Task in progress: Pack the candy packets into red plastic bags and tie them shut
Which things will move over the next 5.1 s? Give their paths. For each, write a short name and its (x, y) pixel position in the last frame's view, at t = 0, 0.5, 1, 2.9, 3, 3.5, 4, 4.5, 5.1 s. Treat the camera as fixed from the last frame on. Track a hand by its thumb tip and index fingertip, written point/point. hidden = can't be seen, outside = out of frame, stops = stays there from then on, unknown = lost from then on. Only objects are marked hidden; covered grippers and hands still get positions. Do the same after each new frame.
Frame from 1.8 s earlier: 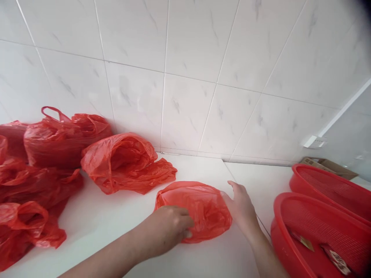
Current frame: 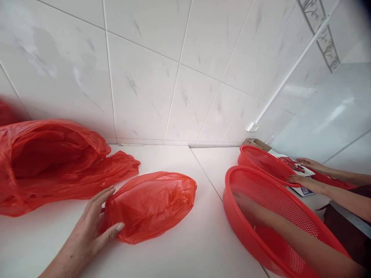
red plastic bag: (152, 206) (151, 206) (155, 206) (158, 204) (158, 205) (153, 206) (153, 206) (154, 202) (161, 203)
handful of red candy packets: hidden hidden (228, 186) (147, 209) (147, 209) (147, 209) (147, 209) hidden hidden
red and white candy packets: hidden hidden hidden (235, 186) (226, 187) (148, 204) (148, 204) hidden hidden
left hand: (120, 215)/(114, 190) (120, 214)/(115, 192) (121, 209)/(111, 192) (119, 211)/(115, 196) (118, 211)/(115, 196) (117, 216)/(115, 198) (115, 214)/(113, 197) (102, 210)/(101, 197) (108, 166)/(112, 172)

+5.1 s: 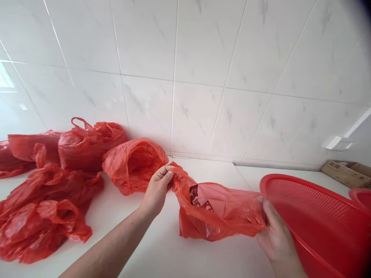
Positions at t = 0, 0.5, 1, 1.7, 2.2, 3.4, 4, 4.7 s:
red plastic bag: (212, 213) (210, 228) (209, 206) (203, 200) (212, 206) (203, 217) (210, 216) (202, 222)
left hand: (175, 171)/(176, 176) (187, 181)/(184, 187) (209, 222)/(191, 170) (190, 176)/(193, 179) (206, 210)/(201, 189) unknown
right hand: (262, 199)/(252, 201) (232, 196)/(233, 211) (220, 160)/(219, 168) (215, 206)/(213, 185) (225, 192)/(215, 185) (214, 199)/(206, 186) (214, 190)/(212, 199) (202, 206)/(205, 199)

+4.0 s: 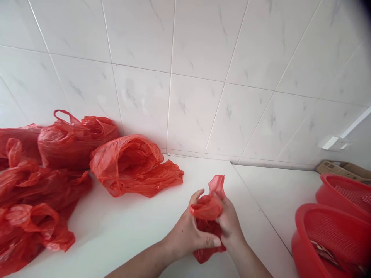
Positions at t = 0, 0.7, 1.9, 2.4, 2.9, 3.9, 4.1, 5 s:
red plastic bag: (208, 222) (199, 230) (213, 228) (194, 241) (14, 178) (50, 186) stops
red plastic bag: (163, 176) (163, 176) (163, 176) (163, 176) (163, 176) (196, 178) (197, 187) (208, 188)
left hand: (219, 237)/(203, 191) (198, 199)/(201, 198) (230, 272)/(233, 276) (188, 265)/(201, 250) (3, 200)/(15, 168) (187, 180)/(190, 180) (189, 181)/(190, 183) (184, 195)/(189, 187)
right hand: (212, 192)/(210, 202) (199, 211)/(202, 202) (226, 196)/(220, 194) (218, 201)/(217, 199) (217, 200)/(216, 200) (209, 201)/(205, 197) unknown

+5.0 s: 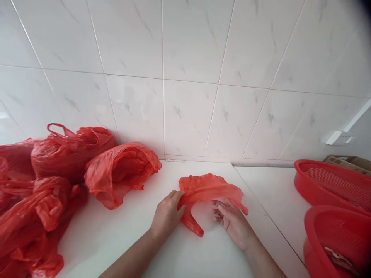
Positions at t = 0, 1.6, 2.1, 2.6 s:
red plastic bag: (209, 195) (209, 229) (197, 226) (187, 224)
left hand: (183, 204)/(187, 195) (176, 214)/(176, 212) (174, 245)/(171, 218) unknown
right hand: (219, 203)/(216, 200) (240, 205)/(238, 204) unknown

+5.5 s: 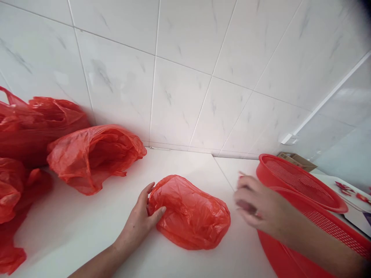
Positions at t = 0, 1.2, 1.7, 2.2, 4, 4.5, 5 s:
handful of red candy packets: hidden hidden hidden (226, 187) (173, 210) stops
small red candy packet: hidden hidden hidden hidden hidden (272, 262) (174, 224)
left hand: (163, 204)/(154, 184) (164, 206)/(156, 186) (164, 206)/(157, 186) (164, 206)/(158, 186) (166, 206)/(157, 187) (164, 207)/(157, 187) (169, 188)/(166, 190)

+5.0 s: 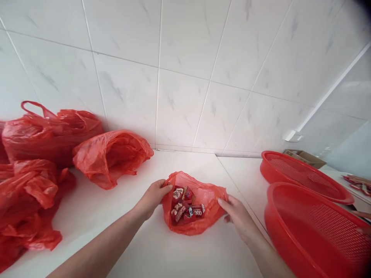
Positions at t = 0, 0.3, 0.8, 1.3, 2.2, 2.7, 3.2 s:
red plastic bag: (192, 205) (202, 176) (194, 182) (202, 196) (192, 186) (189, 183) (190, 183)
left hand: (175, 182)/(173, 185) (176, 150)/(176, 155) (160, 146)/(156, 151) (177, 164)/(175, 164) unknown
right hand: (220, 198)/(219, 201) (232, 171)/(236, 176) (246, 153)/(246, 156) (267, 156)/(248, 167) unknown

